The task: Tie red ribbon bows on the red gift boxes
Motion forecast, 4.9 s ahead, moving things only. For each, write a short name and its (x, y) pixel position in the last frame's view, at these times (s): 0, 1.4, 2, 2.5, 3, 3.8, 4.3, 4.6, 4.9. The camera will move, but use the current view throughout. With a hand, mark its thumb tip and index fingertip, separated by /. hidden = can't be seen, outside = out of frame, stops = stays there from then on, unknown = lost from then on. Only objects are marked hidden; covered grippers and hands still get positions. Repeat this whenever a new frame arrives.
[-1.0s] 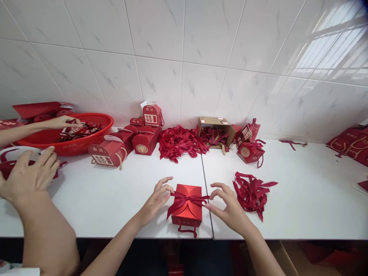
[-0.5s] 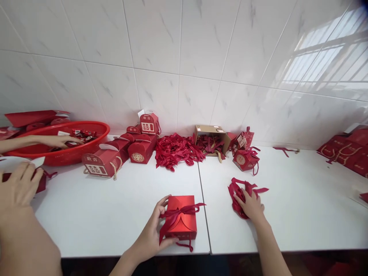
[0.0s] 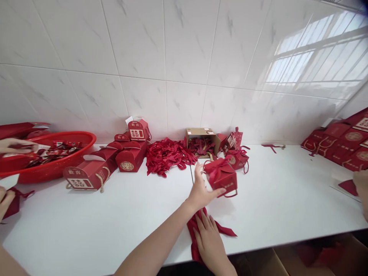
red gift box with gold emblem and red cord handles: (222, 176) (257, 185) stops
long red ribbon: hidden (209, 193) (208, 218) (215, 220) (222, 222) (203, 210) stops
red gift box with gold rope handles: (87, 175) (87, 175) (87, 175) (116, 193) (137, 207) (177, 216) stops
right hand: (198, 231)/(193, 216) (220, 205)/(217, 197) (218, 202)/(236, 193) unknown

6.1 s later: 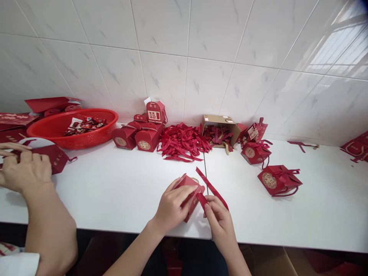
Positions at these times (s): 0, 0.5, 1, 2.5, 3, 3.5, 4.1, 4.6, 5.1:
long red ribbon: (216, 193) (205, 192) (223, 213) (185, 185) (190, 191) (195, 192) stops
red gift box with gold rope handles: (190, 197) (190, 200) (188, 197) (186, 204) (189, 201) stops
left hand: (191, 196)/(199, 189) (189, 187)/(197, 185) (184, 182)/(179, 168) (177, 180)/(178, 188) (162, 177)/(162, 177) (182, 181)/(172, 193) (179, 188)/(176, 189) (178, 188)/(177, 190) (183, 185)/(176, 191)
right hand: (206, 205)/(204, 219) (205, 198)/(204, 189) (272, 230)/(264, 233) (181, 186)/(180, 194) (212, 199)/(211, 192) (211, 200)/(213, 202) (212, 191)/(213, 191) (212, 194)/(210, 198) (206, 186)/(213, 199)

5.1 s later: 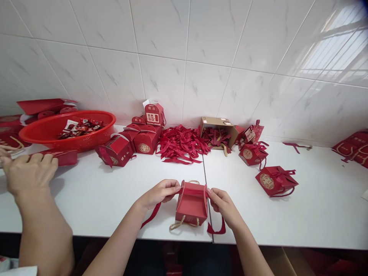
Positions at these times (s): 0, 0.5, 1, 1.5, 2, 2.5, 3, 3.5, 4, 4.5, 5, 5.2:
long red ribbon: (194, 193) (194, 198) (196, 194) (193, 192) (193, 192) (194, 191) (195, 194) (196, 195) (203, 172) (196, 169) (189, 191) (190, 191)
left hand: (184, 188)/(177, 194) (181, 192)/(173, 202) (178, 189)/(176, 193) (174, 200)/(174, 199) (151, 181)/(155, 175) (155, 161)/(154, 155) (189, 147)/(192, 145) (194, 148)/(196, 148) (203, 174)/(203, 145) (190, 168)/(193, 138) (145, 188)/(146, 176) (156, 193)/(157, 190)
right hand: (207, 188)/(213, 201) (210, 196)/(212, 206) (234, 206)/(232, 198) (207, 209)/(202, 205) (237, 194)/(233, 194) (246, 175)/(249, 174) (233, 162)/(232, 159) (229, 157)/(229, 152) (211, 168)/(205, 170) (211, 172)/(200, 173) (247, 201)/(247, 206) (241, 201)/(242, 197)

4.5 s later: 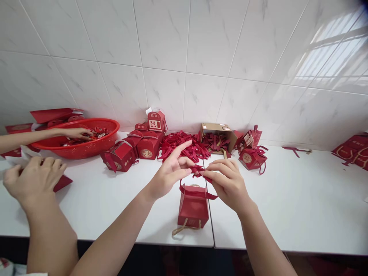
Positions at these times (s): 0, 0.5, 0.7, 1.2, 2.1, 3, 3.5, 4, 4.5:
long red ribbon: (197, 171) (191, 194) (192, 195) (191, 195) (192, 199) (194, 202) stops
left hand: (191, 170)/(194, 143) (148, 192)/(149, 180) (158, 197)/(159, 194) (184, 195)/(182, 189) (182, 212)/(178, 216) (190, 202)/(195, 209) (181, 196)/(182, 202) (177, 196)/(175, 203) (178, 196)/(179, 198)
right hand: (210, 174)/(200, 175) (248, 204)/(248, 209) (242, 205)/(243, 201) (196, 206)/(197, 183) (214, 195)/(215, 205) (199, 210)/(199, 210) (209, 206)/(211, 208) (216, 208)/(215, 204) (203, 238)/(201, 194)

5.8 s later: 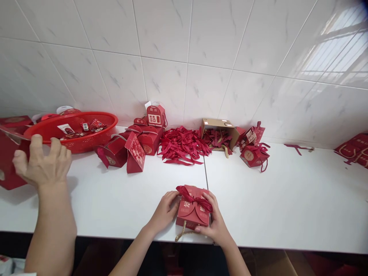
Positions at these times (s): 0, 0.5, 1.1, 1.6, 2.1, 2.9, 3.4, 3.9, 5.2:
long red ribbon: (194, 200) (194, 200) (194, 199) (194, 199) (252, 170) (284, 168) stops
red gift box with gold rope handles: (193, 209) (193, 208) (193, 208) (194, 209) (248, 180) (273, 166) stops
red triangular floral gift box: (135, 153) (135, 153) (135, 153) (135, 153) (135, 153) (139, 152) (198, 152) (199, 142) (168, 132)
left hand: (182, 201)/(186, 193) (182, 201)/(186, 193) (181, 201)/(185, 194) (181, 201)/(186, 194) (180, 203)/(185, 195) (136, 151)/(133, 151) (194, 145)/(195, 147) (197, 136)/(196, 134) (165, 124)/(160, 126)
right hand: (196, 228)/(202, 193) (196, 228)/(203, 194) (196, 229)/(203, 194) (196, 231)/(204, 193) (232, 196)/(263, 189) (231, 200)/(234, 195) (212, 148)/(222, 128) (214, 137)/(212, 137) (215, 140)/(217, 140)

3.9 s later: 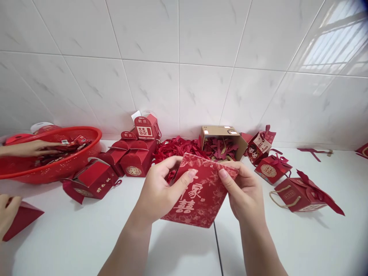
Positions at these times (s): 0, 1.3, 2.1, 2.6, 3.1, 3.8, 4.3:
red triangular floral gift box: (198, 192) (153, 165) (157, 165) (157, 164) (174, 172) (195, 195) (200, 193)
short dark red ribbon: hidden hidden hidden (215, 158) (210, 147) (203, 180) (200, 174)
left hand: (195, 171)/(194, 165) (152, 147)/(146, 148) (155, 149)/(150, 147) (156, 148)/(151, 147) (176, 164)/(179, 167) (195, 193)/(203, 196) (200, 191)/(210, 196)
right hand: (222, 170)/(218, 169) (219, 152)/(221, 151) (216, 154)/(216, 152) (214, 151)/(214, 151) (220, 146)/(218, 144) (216, 178)/(204, 184) (214, 170)/(202, 175)

